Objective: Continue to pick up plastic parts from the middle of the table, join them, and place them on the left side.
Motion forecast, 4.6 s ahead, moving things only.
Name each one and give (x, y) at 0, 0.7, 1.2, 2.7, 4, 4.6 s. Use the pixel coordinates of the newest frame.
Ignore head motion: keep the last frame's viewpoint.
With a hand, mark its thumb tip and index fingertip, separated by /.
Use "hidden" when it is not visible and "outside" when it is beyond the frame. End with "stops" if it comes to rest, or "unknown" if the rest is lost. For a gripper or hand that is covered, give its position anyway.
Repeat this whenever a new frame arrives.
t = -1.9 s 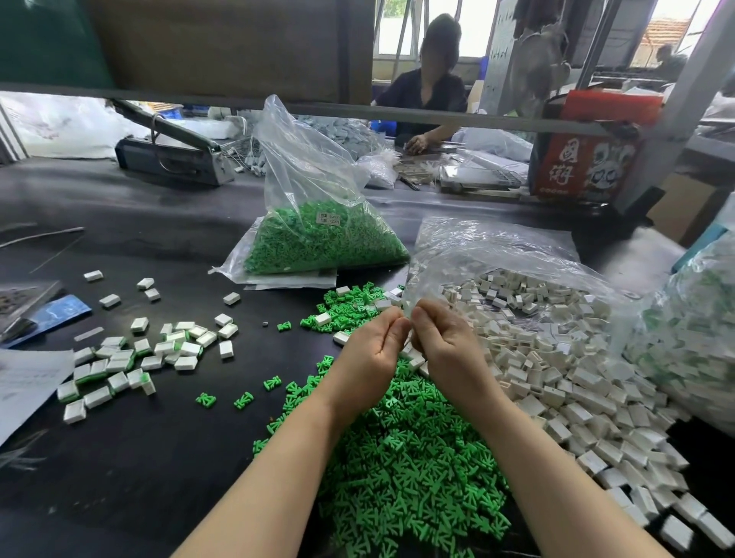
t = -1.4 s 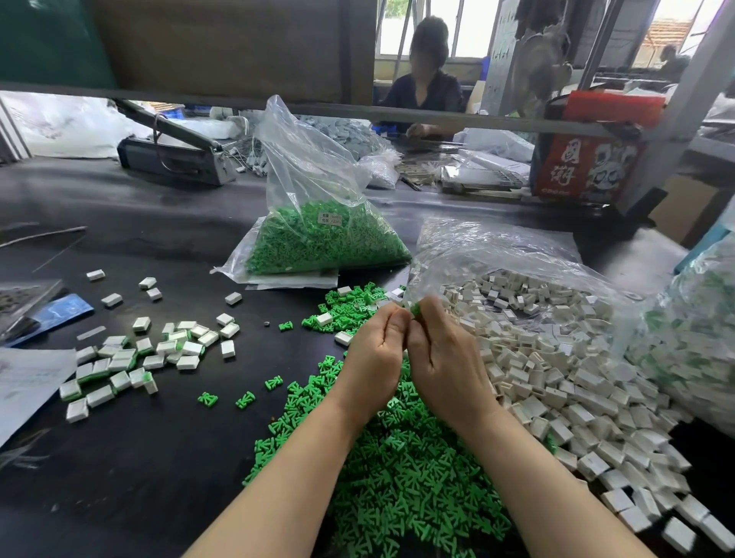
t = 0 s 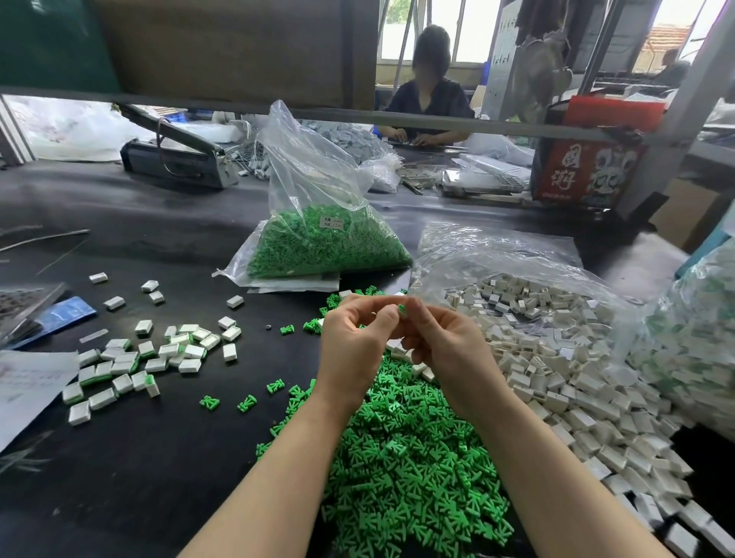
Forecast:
white plastic housing with green insert: (400, 309) (403, 305) (403, 306) (408, 314) (308, 297) hidden
left hand: (391, 309)/(406, 304) (396, 311)/(401, 300) (397, 312)/(400, 298) (408, 327)/(403, 318) (310, 301)/(312, 303) (249, 309)/(255, 299)
right hand: (408, 300)/(388, 320) (407, 300)/(394, 327) (408, 299)/(384, 324) (408, 312)/(404, 355) (427, 308)/(423, 346) (420, 331)/(426, 353)

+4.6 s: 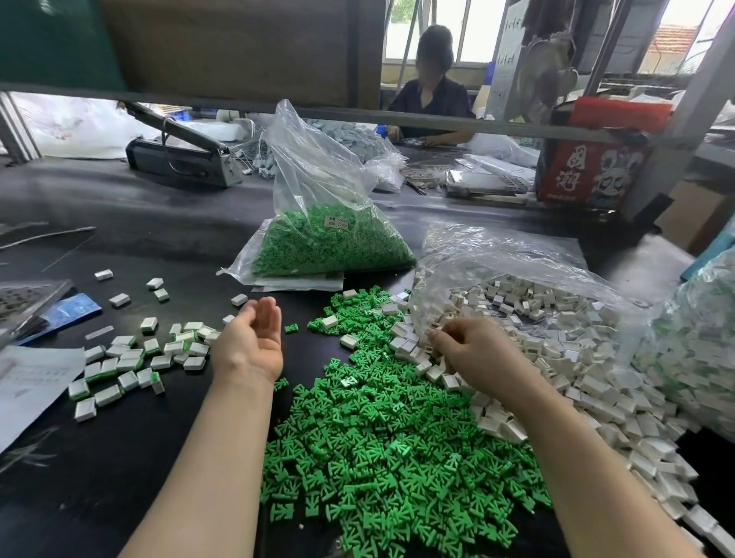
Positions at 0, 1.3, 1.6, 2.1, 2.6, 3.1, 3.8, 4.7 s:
white plastic housing: (349, 341) (350, 322) (397, 317) (404, 299) (405, 299) (407, 299) stops
green plastic insert: hidden (412, 357) (414, 323) (421, 300) (422, 297) (422, 298) (419, 302) (428, 296)
left hand: (254, 307)/(260, 297) (365, 350)/(364, 345) (405, 327)/(394, 316) (404, 314)/(400, 299) (403, 314)/(401, 298) (410, 307)/(409, 290) (415, 308)/(414, 303) (414, 313)/(409, 300)
right hand: (424, 332)/(430, 354) (411, 357)/(412, 354) (411, 331)/(418, 317) (425, 308)/(430, 290) (424, 309)/(431, 290) (425, 307)/(431, 292) (420, 309)/(421, 297) (429, 304)/(429, 291)

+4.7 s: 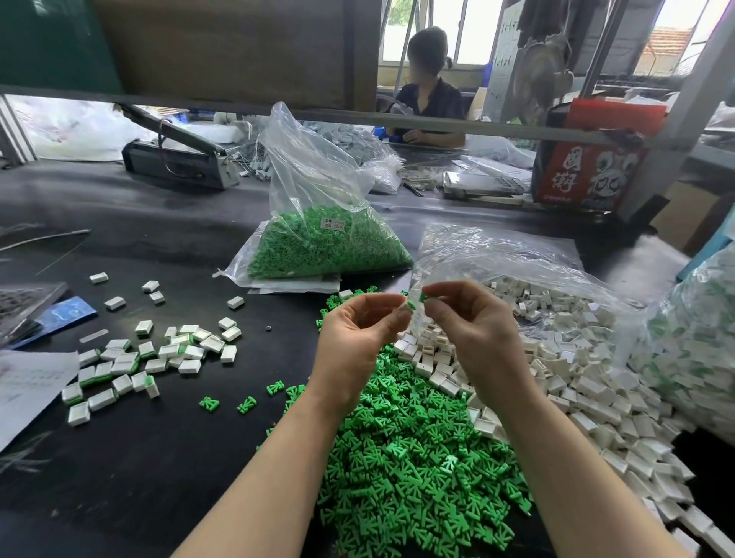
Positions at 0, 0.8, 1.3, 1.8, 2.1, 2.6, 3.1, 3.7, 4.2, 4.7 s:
white plastic housing: (407, 305) (254, 325) (243, 321) stops
green plastic insert: (424, 298) (428, 310) (421, 315) (417, 318) (417, 319) (414, 315) (413, 311) hidden hidden hidden
white plastic housing: hidden (344, 323) (346, 323) (356, 343) (364, 351) (388, 324) (401, 309) (307, 317) (250, 322) (250, 322)
white plastic housing: hidden hidden hidden hidden hidden hidden hidden hidden (399, 354) (386, 342)
green plastic insert: hidden hidden hidden hidden hidden hidden hidden hidden (413, 359) (424, 330)
left hand: (409, 315)/(405, 302) (245, 324)/(249, 316) (345, 343)/(355, 318) (355, 340)/(353, 334) (364, 344)/(359, 340) (388, 330)/(382, 325) (407, 317)/(397, 306) (287, 313)/(283, 300) (408, 357)/(411, 340) (389, 354)/(394, 339)
right hand: (425, 306)/(425, 293) (431, 314)/(424, 304) (425, 316)/(417, 308) (421, 317)/(413, 312) (421, 320)/(413, 312) (415, 323)/(415, 312) (415, 319)/(414, 310) (429, 336)/(424, 329) (418, 362)/(392, 352) (421, 328)/(417, 317)

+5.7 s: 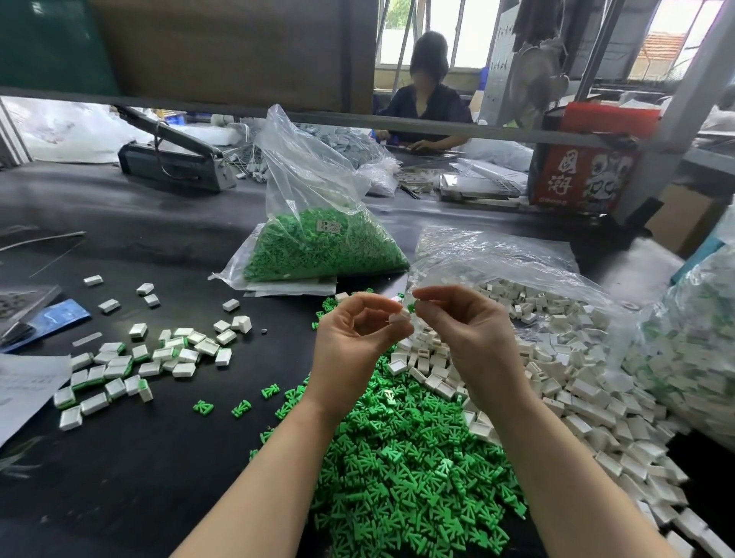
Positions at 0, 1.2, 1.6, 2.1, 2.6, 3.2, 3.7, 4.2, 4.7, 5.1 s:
white plastic housing: (400, 315) (400, 306) (400, 311) (402, 307) (404, 320) (403, 330) (405, 341) (403, 339) (402, 332) (401, 326)
left hand: (412, 328)/(400, 313) (403, 321)/(399, 307) (401, 330)/(397, 316) (407, 324)/(402, 313) (401, 323)/(401, 313) (398, 327)/(412, 344) (404, 338)/(405, 355) (404, 337)/(408, 356) (401, 331)/(412, 346) (400, 323)/(411, 339)
right hand: (415, 308)/(415, 294) (406, 314)/(407, 297) (407, 323)/(405, 307) (410, 316)/(408, 302) (405, 319)/(404, 333) (405, 331)/(413, 351) (405, 344)/(407, 366) (398, 342)/(394, 359) (400, 335)/(402, 357) (405, 322)/(409, 351)

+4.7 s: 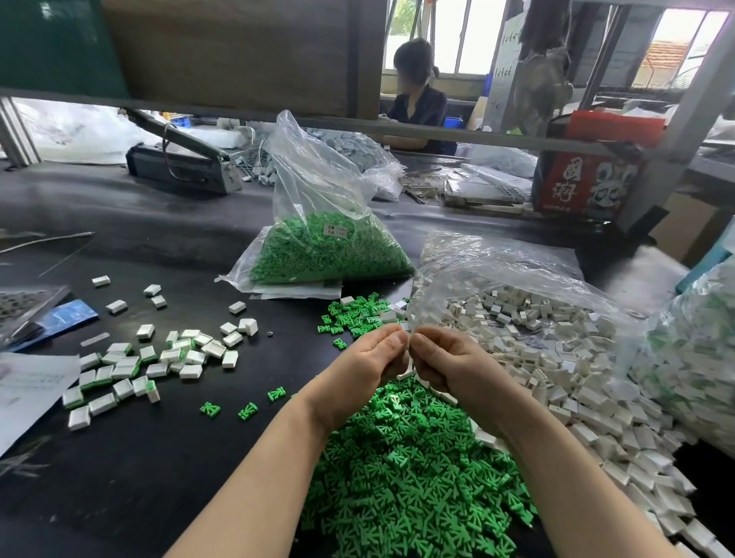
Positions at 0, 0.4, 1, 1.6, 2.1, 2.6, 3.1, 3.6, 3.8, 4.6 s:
white plastic housing: (409, 337) (408, 332) (415, 330) (418, 323) (426, 327) (429, 328) (423, 320) (425, 317) (417, 320) (418, 321)
green plastic insert: hidden hidden (416, 329) (421, 322) (430, 325) (433, 325) (427, 318) (429, 314) (419, 318) hidden
left hand: (408, 336)/(420, 352) (408, 328)/(419, 344) (413, 324)/(422, 341) (417, 327)/(420, 319) (426, 327)/(435, 328) (431, 328)/(441, 325) (422, 323)/(429, 326) (425, 319)/(438, 313) (416, 322)/(426, 317) (415, 329)/(423, 318)
right hand: (407, 340)/(408, 362) (412, 328)/(416, 356) (416, 324)/(413, 355) (429, 307)/(426, 349) (439, 302)/(410, 353) (437, 303)/(417, 350) (439, 303)/(414, 353) (433, 301)/(416, 346) (427, 306)/(388, 340) (420, 319)/(388, 331)

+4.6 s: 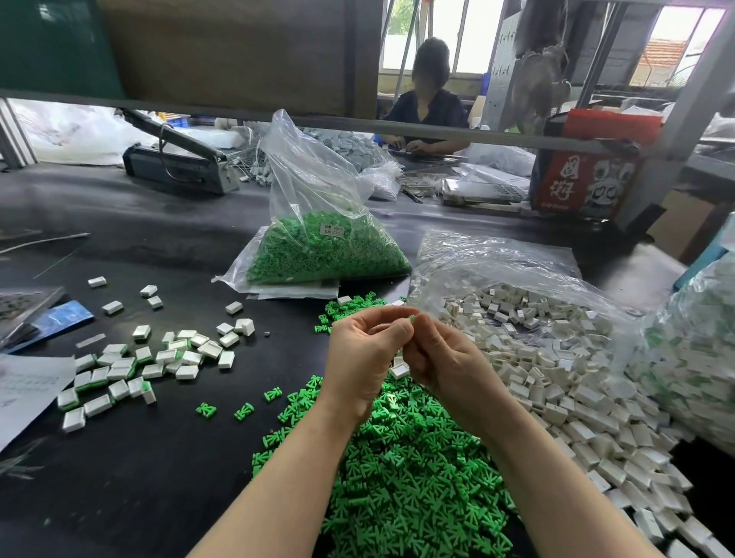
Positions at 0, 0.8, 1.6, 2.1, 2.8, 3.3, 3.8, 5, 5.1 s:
white plastic housing: (413, 320) (418, 322) (415, 322) (421, 322) (418, 320) (414, 321) (413, 321) (256, 316) hidden
left hand: (411, 328)/(419, 317) (415, 325)/(425, 318) (415, 334)/(426, 327) (422, 325)/(428, 327) (420, 334)/(425, 332) (415, 333)/(420, 334) (414, 332)/(421, 332) (261, 315)/(271, 315) (256, 324)/(264, 320)
right hand: (416, 318)/(384, 330) (429, 308)/(401, 338) (416, 318)/(384, 322) (429, 307)/(390, 322) (416, 320)/(387, 332) (408, 323)/(377, 324) (408, 321)/(377, 325) (440, 318)/(435, 346) (432, 324)/(428, 352)

